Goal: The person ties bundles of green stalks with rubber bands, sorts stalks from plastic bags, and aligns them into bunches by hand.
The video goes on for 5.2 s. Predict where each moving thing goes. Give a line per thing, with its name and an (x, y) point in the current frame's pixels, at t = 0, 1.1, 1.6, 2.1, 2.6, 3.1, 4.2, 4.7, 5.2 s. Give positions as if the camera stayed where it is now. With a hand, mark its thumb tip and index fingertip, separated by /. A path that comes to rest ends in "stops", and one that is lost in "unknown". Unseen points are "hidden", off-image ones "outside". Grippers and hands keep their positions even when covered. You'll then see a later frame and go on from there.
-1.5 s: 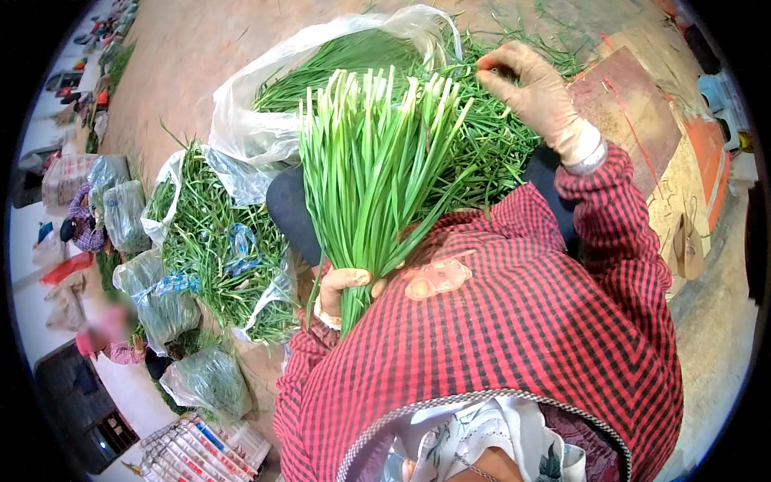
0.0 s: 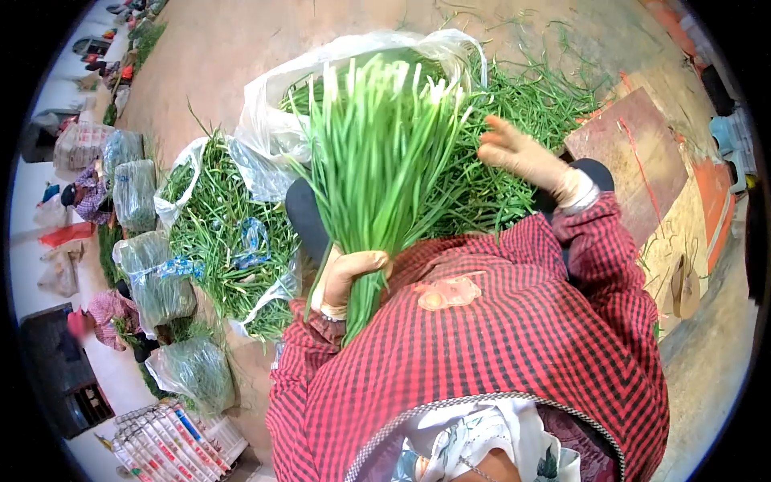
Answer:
bunch of green stalks: (371, 175) (456, 177) (427, 193) (433, 200) (450, 200) (445, 207) (457, 215) (473, 213) (348, 89)
left hand: (381, 259)/(385, 234) (367, 127)/(402, 99) (353, 130)/(384, 76) (402, 124)/(417, 80) (435, 116)/(442, 94) (452, 128)/(469, 97) (456, 124)/(469, 102) (417, 69)/(437, 56) outside
right hand: (480, 151)/(488, 124) (499, 236)/(462, 162) (463, 141)/(445, 134) (448, 132)/(455, 126) (441, 72)/(443, 69) (438, 11)/(432, 11) (442, 54)/(428, 49) (410, 101)/(400, 45) (521, 96)/(529, 35)

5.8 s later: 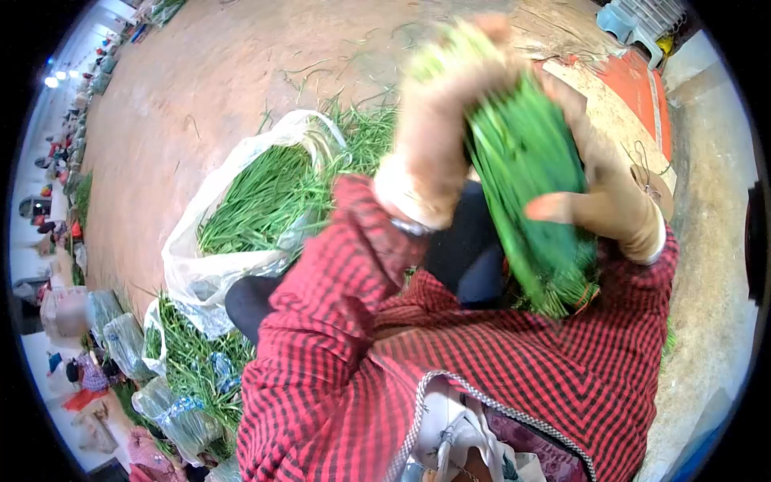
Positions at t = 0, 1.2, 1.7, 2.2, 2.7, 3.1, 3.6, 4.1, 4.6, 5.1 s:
bunch of green stalks: (524, 163) (515, 136) (496, 150) (495, 110) stops
bunch of green stalks: hidden hidden hidden hidden (231, 235) (236, 236) (237, 240) (240, 235) (235, 240) (223, 198)
white plastic bag of stalks: (251, 211) (251, 211) (251, 211) (251, 211) (188, 253) (192, 253) (198, 250) (226, 243) (237, 240) (244, 237)
left hand: (504, 67)/(499, 35) (504, 76)/(499, 66) (403, 102)/(398, 102) (246, 249)/(245, 247) (173, 260)/(171, 257) (184, 255)/(186, 250) (186, 254)/(189, 249) (206, 249)/(208, 245) (210, 242)/(214, 238) (219, 250)/(216, 246)
right hand: (526, 190)/(533, 74) (504, 150)/(512, 85) (482, 119)/(487, 81) (354, 135)/(347, 116) (214, 239)/(225, 222) (222, 236)/(217, 221) (227, 232)/(217, 224) (233, 221)/(233, 218) (225, 247)/(221, 236) (221, 201)/(219, 193)

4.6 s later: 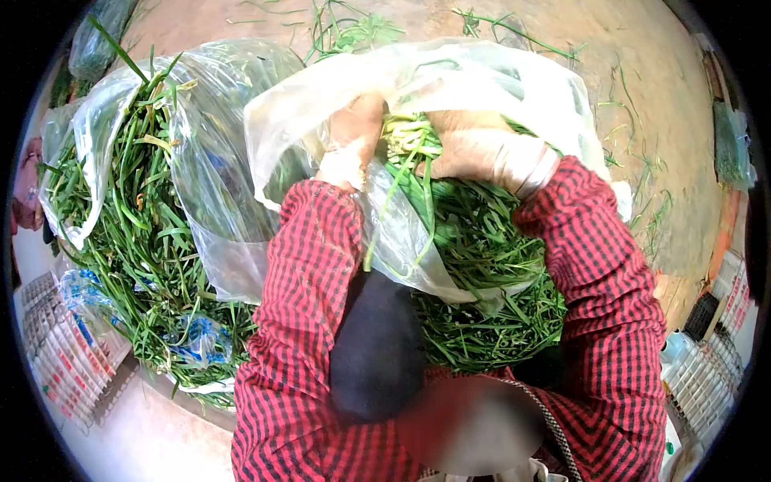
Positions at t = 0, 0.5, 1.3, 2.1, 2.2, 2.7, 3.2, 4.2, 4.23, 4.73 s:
bunch of green stalks: (440, 181) (549, 157) (650, 267) (533, 427) (541, 431) (561, 390) (555, 410) (554, 416) (553, 422) (582, 475)
white plastic bag of stalks: (428, 163) (431, 162) (485, 203) stops
left hand: (379, 83)/(383, 78) (370, 109)/(366, 89) (618, 313)/(678, 202) (560, 420)/(569, 424) (561, 412)/(572, 419) (577, 429)/(594, 427) outside (569, 428)/(574, 423) (565, 435)/(571, 430) outside/(534, 470)
right hand: (416, 169)/(419, 121) (551, 171)/(560, 145) (619, 288)/(627, 262) (510, 457)/(571, 409) (529, 459)/(567, 417) (581, 419)/(615, 368) (542, 470)/(599, 417) (521, 462)/(564, 446) (523, 466)/(562, 448) outside/(581, 458)

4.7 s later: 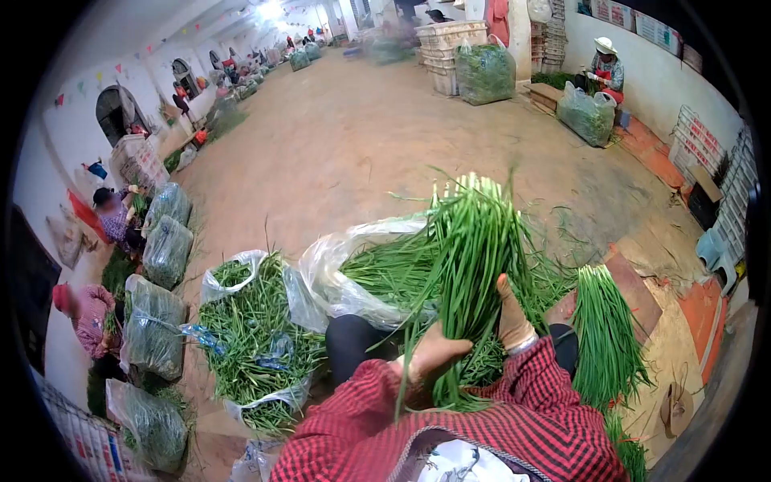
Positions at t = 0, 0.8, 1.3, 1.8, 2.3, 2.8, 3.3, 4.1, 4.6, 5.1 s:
bunch of green stalks: (472, 275) (410, 338) (413, 350) (407, 342) (412, 351) (415, 357) (425, 367) (414, 352) (409, 347) (405, 352)
left hand: (468, 345)/(475, 322) (399, 402)/(408, 385) (384, 413)/(397, 394) (387, 410)/(393, 389) (389, 415)/(398, 388) (387, 410)/(394, 395) (394, 413)/(404, 391) (366, 398)/(374, 362) (358, 383)/(374, 346) (352, 379)/(373, 342)
right hand: (503, 277)/(470, 278) (475, 277)/(474, 278) (511, 265)/(516, 273) (456, 313)/(460, 290) (491, 289)/(491, 288) (488, 280)/(492, 266) (426, 294)/(426, 299) (492, 293)/(491, 296) (466, 308)/(464, 301) (429, 330)/(432, 287)

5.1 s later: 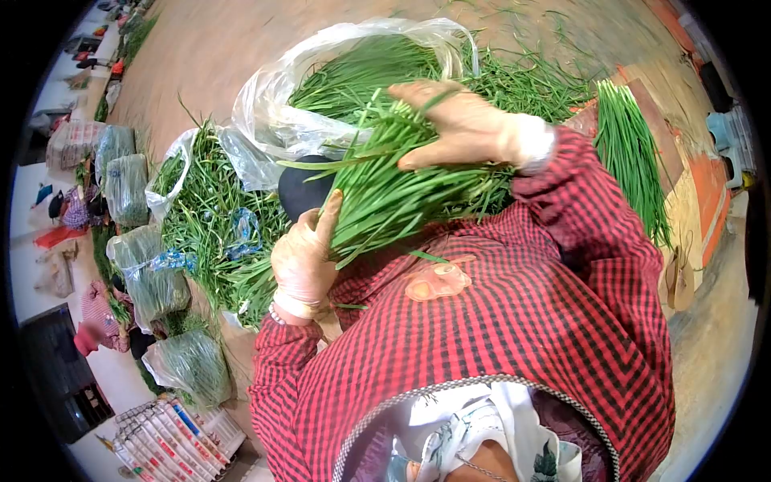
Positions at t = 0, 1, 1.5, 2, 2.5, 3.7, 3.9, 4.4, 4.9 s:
bunch of green stalks: (385, 193) (395, 200) (402, 216) (406, 218) (416, 221) (407, 215) (404, 210) (407, 212) (419, 163)
left hand: (326, 249)/(335, 193) (326, 250)/(342, 203) (329, 246)/(354, 217) (333, 246)/(360, 214) (343, 241)/(364, 216) (332, 253)/(359, 211) (333, 249)/(359, 206) (335, 245)/(360, 205) (348, 231)/(357, 184)
right hand: (412, 159)/(404, 92) (471, 156)/(472, 151) (435, 155)/(438, 149) (422, 175)/(420, 146) (459, 133)/(460, 151) (443, 158)/(448, 153) (441, 147)/(445, 140) (428, 157)/(428, 125) (372, 249)/(366, 235)

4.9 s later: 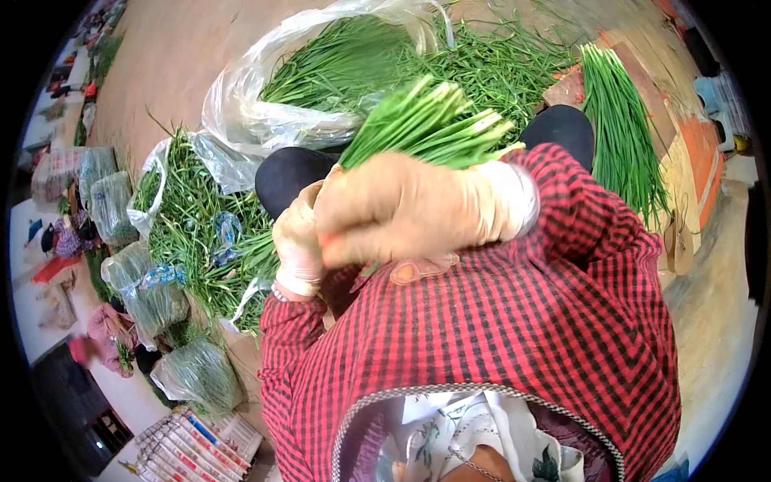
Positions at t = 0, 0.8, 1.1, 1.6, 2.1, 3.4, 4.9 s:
bunch of green stalks: (395, 145) (355, 155) (373, 153) (361, 161) (348, 163) (381, 166) (410, 181)
left hand: (329, 224)/(331, 174) (345, 232)/(348, 203) (368, 238)/(368, 207) (352, 245)/(357, 213) (336, 253)/(345, 224) (365, 280)/(367, 224) (379, 282)/(386, 241)
right hand: (344, 248)/(336, 232) (493, 65)/(481, 59) (411, 58)/(424, 68) (545, 13)/(533, 23) (452, 87)/(447, 68) (454, 46)/(450, 40) (471, 66)/(459, 54)

